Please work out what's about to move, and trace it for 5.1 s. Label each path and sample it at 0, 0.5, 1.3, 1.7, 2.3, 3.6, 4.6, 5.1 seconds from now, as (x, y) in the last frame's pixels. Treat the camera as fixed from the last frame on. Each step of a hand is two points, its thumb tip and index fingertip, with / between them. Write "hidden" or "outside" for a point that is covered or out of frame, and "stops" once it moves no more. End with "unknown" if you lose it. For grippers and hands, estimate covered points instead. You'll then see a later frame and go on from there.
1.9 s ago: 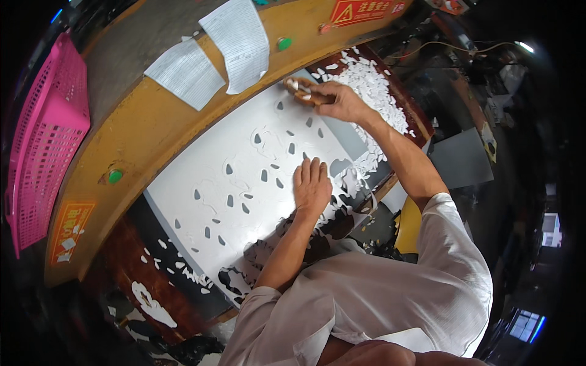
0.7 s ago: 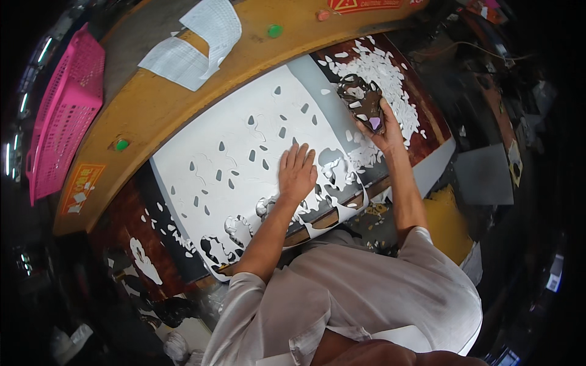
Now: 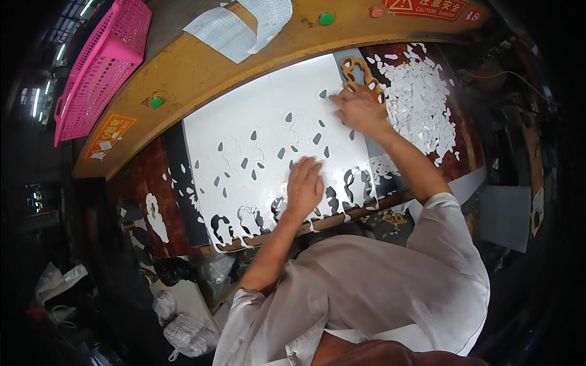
left hand: (317, 177)/(319, 163) (309, 166)/(310, 154) (307, 154)/(310, 143) (288, 146)/(287, 132) (283, 145)/(280, 133) (289, 177)/(289, 171) (304, 173)/(298, 161) (300, 164)/(295, 150)
right hand: (344, 113)/(339, 101) (343, 126)/(338, 117) (338, 122)/(336, 122) (341, 174)/(336, 173) (316, 146)/(315, 143) (319, 169)/(311, 165) (316, 160)/(311, 161) (321, 165)/(320, 165)

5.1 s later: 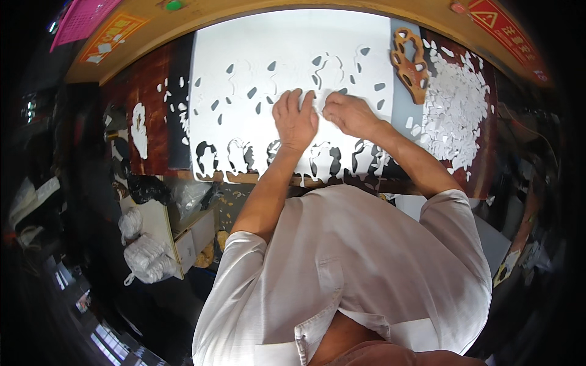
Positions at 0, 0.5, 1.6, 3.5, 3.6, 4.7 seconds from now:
right hand: (334, 120)/(334, 119) (365, 105)/(358, 92) (370, 102)/(365, 95) (364, 101)/(361, 97) (364, 100)/(361, 97) (367, 104)/(363, 95)

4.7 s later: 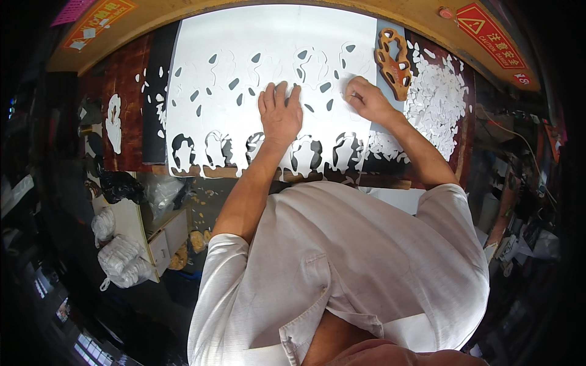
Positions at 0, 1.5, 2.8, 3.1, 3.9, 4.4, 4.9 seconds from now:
left hand: (297, 106)/(297, 88) (299, 107)/(299, 92) (255, 132)/(259, 119) (266, 130)/(275, 133) (266, 104)/(267, 103) (263, 107)/(268, 108) (210, 94)/(214, 94)
right hand: (348, 99)/(345, 91) (356, 169)/(354, 171) (288, 115)/(285, 102) (287, 117)/(282, 102) (281, 109)/(271, 98) (275, 114)/(272, 113) (240, 84)/(235, 77)

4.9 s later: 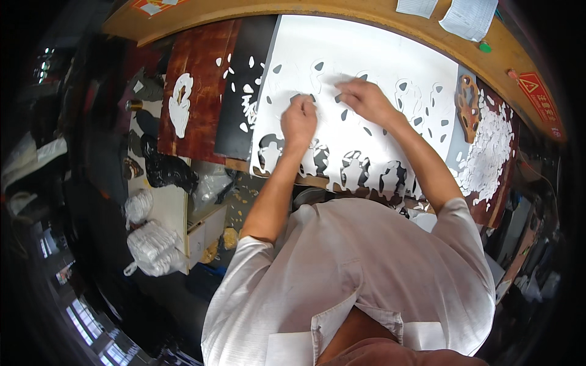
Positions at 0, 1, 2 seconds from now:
left hand: (310, 100)/(311, 100) (305, 98)/(313, 85) (294, 128)/(297, 118)
right hand: (343, 97)/(337, 89) (332, 128)/(326, 120) (333, 120)/(330, 114)

